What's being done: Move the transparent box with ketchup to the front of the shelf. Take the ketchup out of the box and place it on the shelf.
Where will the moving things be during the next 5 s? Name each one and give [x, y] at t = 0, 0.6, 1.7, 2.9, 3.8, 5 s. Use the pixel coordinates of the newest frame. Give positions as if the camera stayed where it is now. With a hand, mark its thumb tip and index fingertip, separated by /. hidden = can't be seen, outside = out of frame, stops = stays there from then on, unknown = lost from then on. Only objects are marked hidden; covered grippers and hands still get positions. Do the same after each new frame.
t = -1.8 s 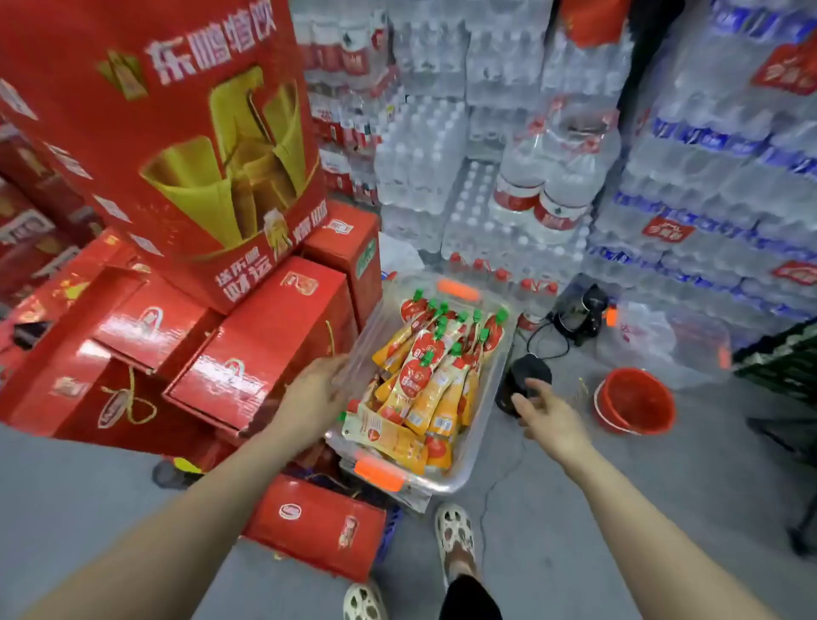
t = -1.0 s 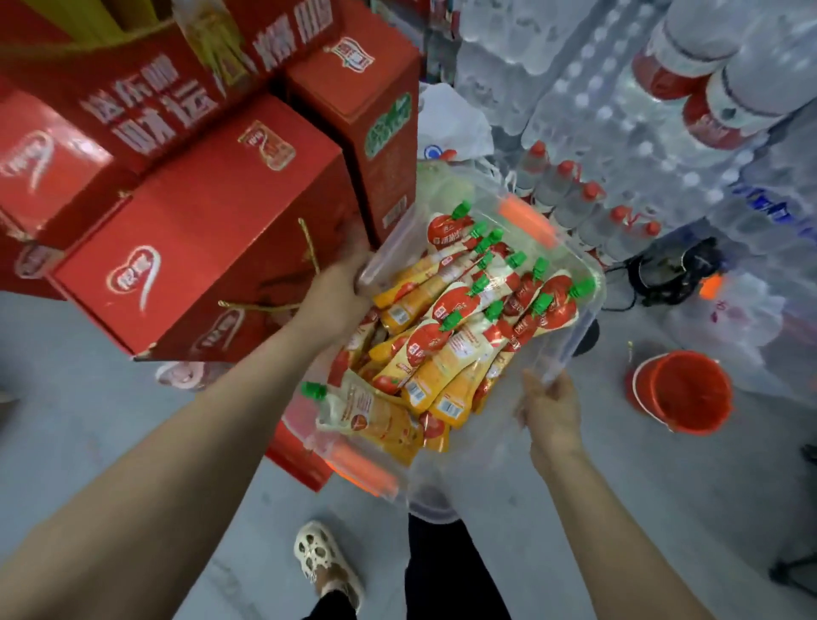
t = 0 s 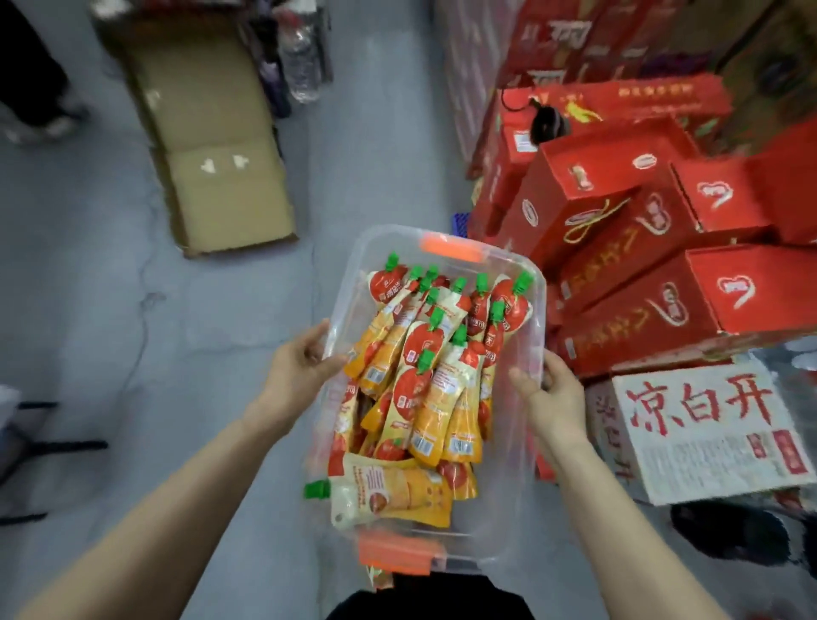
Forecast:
transparent plastic box with orange latches: [429, 396] [333, 114] outside outside outside outside
ketchup pouch with green cap: [403, 409] [316, 120] outside outside outside outside
ketchup pouch with green cap: [420, 346] [311, 65] outside outside outside outside
left hand: [346, 357]/[335, 324] [252, 80]/[233, 65] outside outside outside outside
right hand: [512, 369]/[522, 351] [390, 74]/[402, 64] outside outside outside outside

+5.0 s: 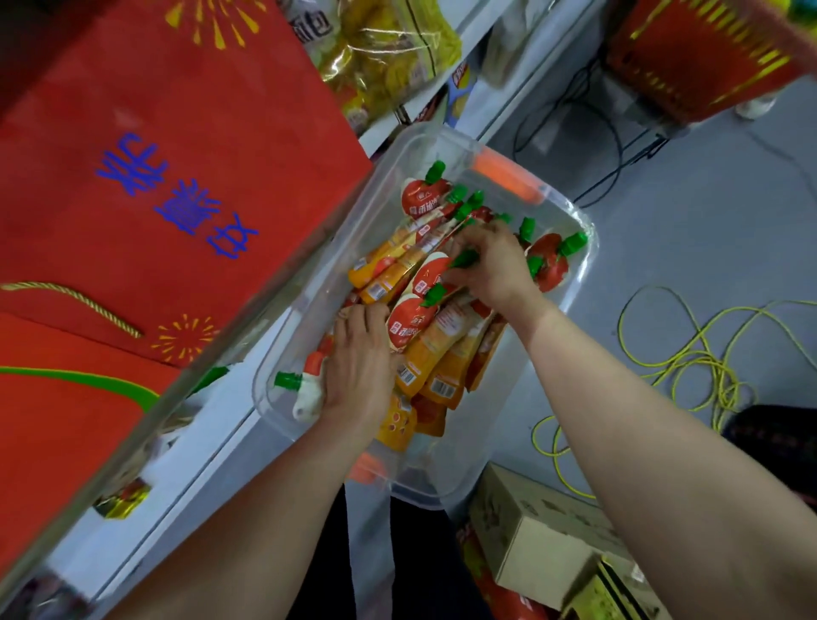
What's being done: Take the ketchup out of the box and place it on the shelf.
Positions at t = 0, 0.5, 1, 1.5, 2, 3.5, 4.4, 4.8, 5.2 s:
ketchup pouch with green cap: [403, 327] [389, 335] [348, 356] [203, 554] hidden hidden hidden hidden hidden
ketchup pouch with green cap: [431, 277] [475, 265] [418, 303] [412, 325] outside hidden hidden hidden hidden
left hand: [404, 359]/[384, 315] [396, 344]/[391, 316] [341, 340]/[328, 307] [170, 531]/[184, 479] unknown
right hand: [447, 278]/[455, 258] [503, 217]/[510, 223] [413, 280]/[431, 283] [377, 345]/[389, 330] unknown

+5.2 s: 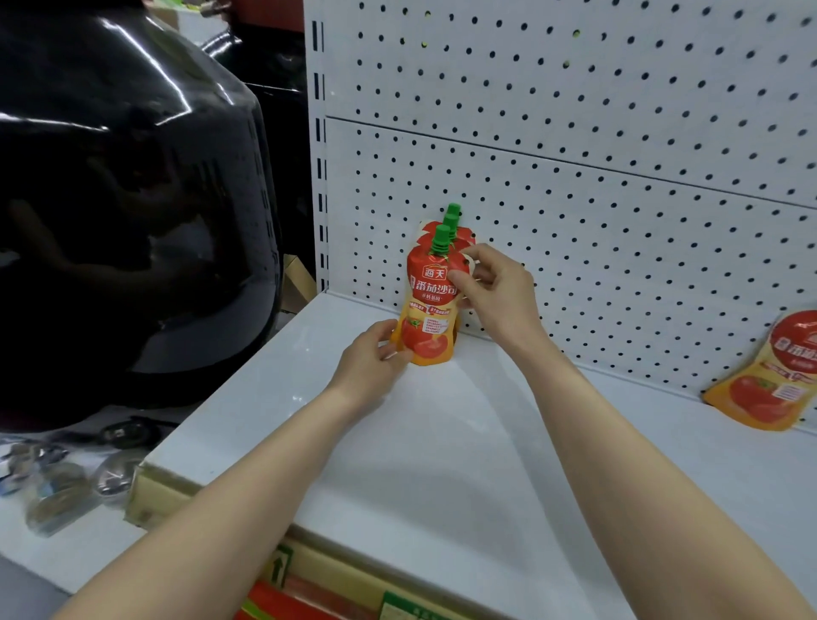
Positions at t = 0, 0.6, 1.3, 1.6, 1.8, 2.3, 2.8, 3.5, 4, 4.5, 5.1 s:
ketchup pouch with green cap: [431, 304] [438, 287] stops
ketchup pouch with green cap: hidden hidden hidden hidden hidden hidden outside outside outside hidden [286, 579]
ketchup pouch with green cap: hidden hidden hidden hidden hidden outside outside outside outside outside [497, 387]
left hand: [412, 346]/[406, 322] [404, 342]/[389, 315] outside outside outside outside outside outside outside outside [299, 471]/[302, 441]
right hand: [451, 270]/[449, 261] [467, 282]/[467, 275] outside outside outside outside outside outside outside outside [529, 390]/[524, 381]

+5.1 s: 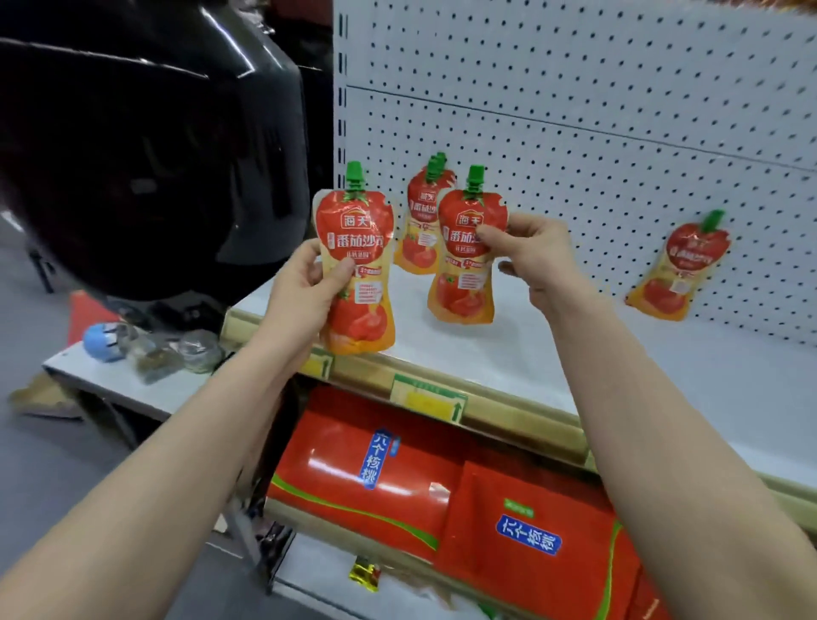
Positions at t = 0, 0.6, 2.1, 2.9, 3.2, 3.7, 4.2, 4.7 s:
ketchup pouch with green cap: [355, 271] [358, 262] [422, 260] [388, 246] stops
ketchup pouch with green cap: [466, 256] [418, 233] [426, 208] stops
left hand: [351, 259]/[351, 249] [358, 232]/[355, 223] [383, 275]/[387, 259] [580, 446]/[601, 437] outside outside outside outside
right hand: [479, 229]/[477, 227] [426, 213]/[427, 215] [422, 212]/[422, 209] [715, 499]/[715, 483] outside outside outside outside

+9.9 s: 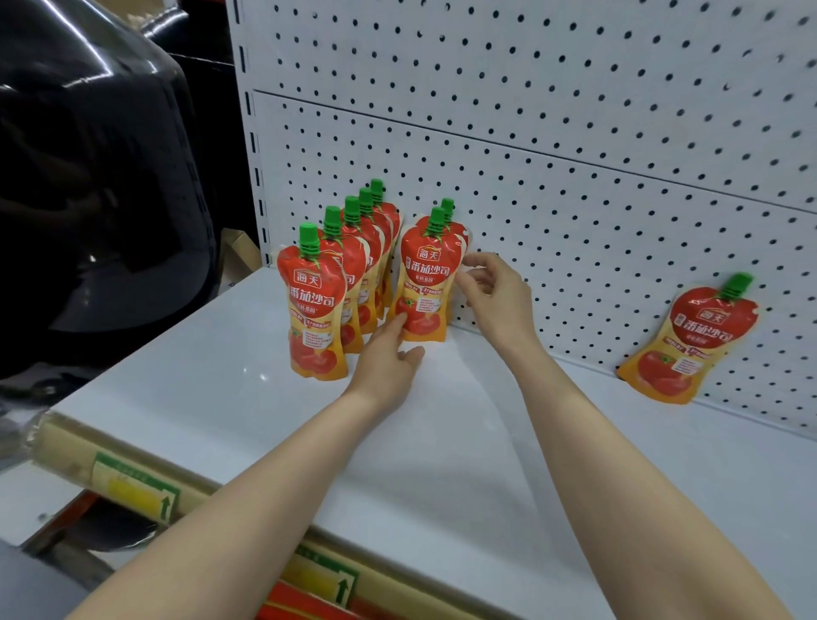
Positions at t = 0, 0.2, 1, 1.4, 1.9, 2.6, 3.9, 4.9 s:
ketchup pouch with green cap: hidden hidden hidden outside outside outside outside [311, 384]
ketchup pouch with green cap: hidden hidden hidden outside outside outside outside [421, 311]
left hand: [419, 344]/[406, 307] [422, 353]/[430, 329] outside outside outside outside outside [311, 371]/[313, 342]
right hand: [459, 273]/[460, 265] [495, 326]/[492, 317] outside outside outside outside outside [421, 298]/[432, 290]

